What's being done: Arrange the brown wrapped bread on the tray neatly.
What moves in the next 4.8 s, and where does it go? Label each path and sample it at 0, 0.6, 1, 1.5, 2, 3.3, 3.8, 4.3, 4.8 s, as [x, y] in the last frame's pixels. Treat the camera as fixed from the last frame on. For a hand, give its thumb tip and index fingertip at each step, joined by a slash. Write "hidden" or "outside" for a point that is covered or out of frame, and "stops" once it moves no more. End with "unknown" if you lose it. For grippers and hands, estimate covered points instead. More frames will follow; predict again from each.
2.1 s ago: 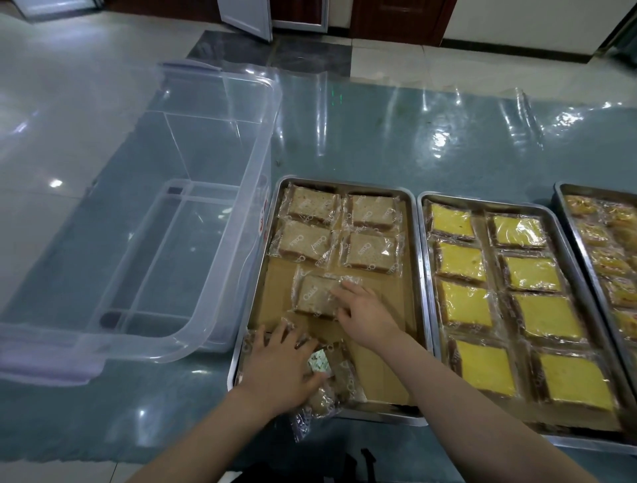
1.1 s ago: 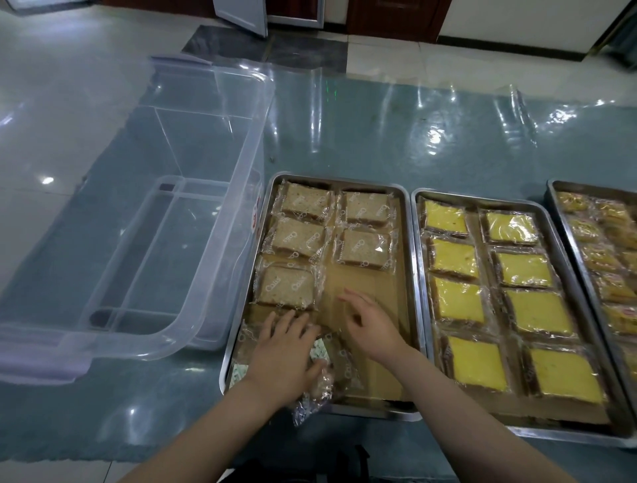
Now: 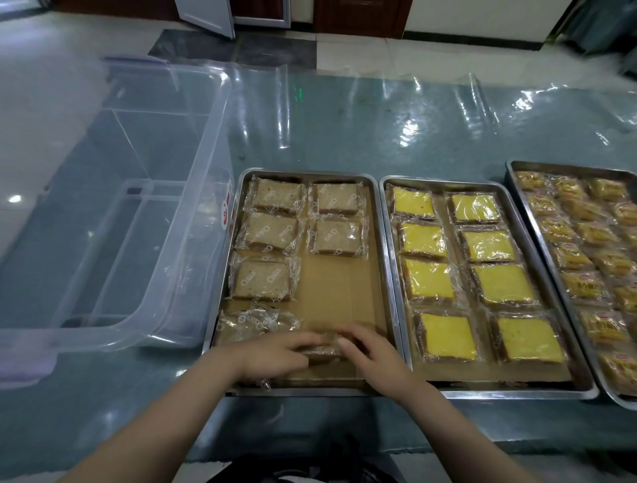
brown wrapped bread slice: [317, 348] [326, 330] [333, 324] [335, 290] [336, 281] [343, 280] stops
brown wrapped bread slice: [263, 331] [263, 331] [263, 331] [263, 331] [263, 331] [284, 349] [330, 352] [347, 363] [352, 368]
left hand: [307, 361]/[333, 340] [307, 299]/[311, 285] [312, 342]/[330, 316] [332, 322]/[336, 285] [329, 306]/[335, 272] [262, 356]/[257, 323] [289, 363]/[304, 340] [329, 418]/[327, 371] [332, 379]/[329, 368]
right hand: [336, 342]/[331, 326] [344, 329]/[351, 321] [355, 321]/[362, 291] [344, 308]/[344, 280] [346, 296]/[346, 268] [318, 359]/[298, 330] [354, 370]/[345, 367] [354, 395]/[344, 343] [359, 379]/[348, 355]

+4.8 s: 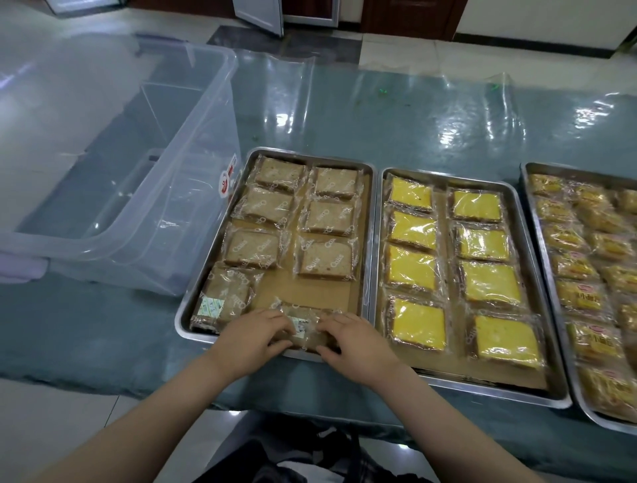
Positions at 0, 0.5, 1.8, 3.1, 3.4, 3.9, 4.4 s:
brown wrapped bread slice: [304, 328] [305, 330] [317, 310] [316, 308] [314, 313] stops
brown wrapped bread slice: [223, 298] [223, 298] [223, 298] [238, 306] [240, 302] [240, 303] [245, 299]
left hand: [292, 341]/[293, 332] [292, 323]/[290, 321] [307, 333]/[315, 306] [225, 313]/[238, 284] [212, 328]/[221, 300] [194, 319]/[227, 298] [189, 313]/[223, 296]
right hand: [318, 345]/[314, 324] [307, 341]/[314, 314] [333, 340]/[335, 323] [283, 300]/[274, 275] [228, 322]/[232, 291] [196, 329]/[237, 285] [219, 321]/[233, 287]

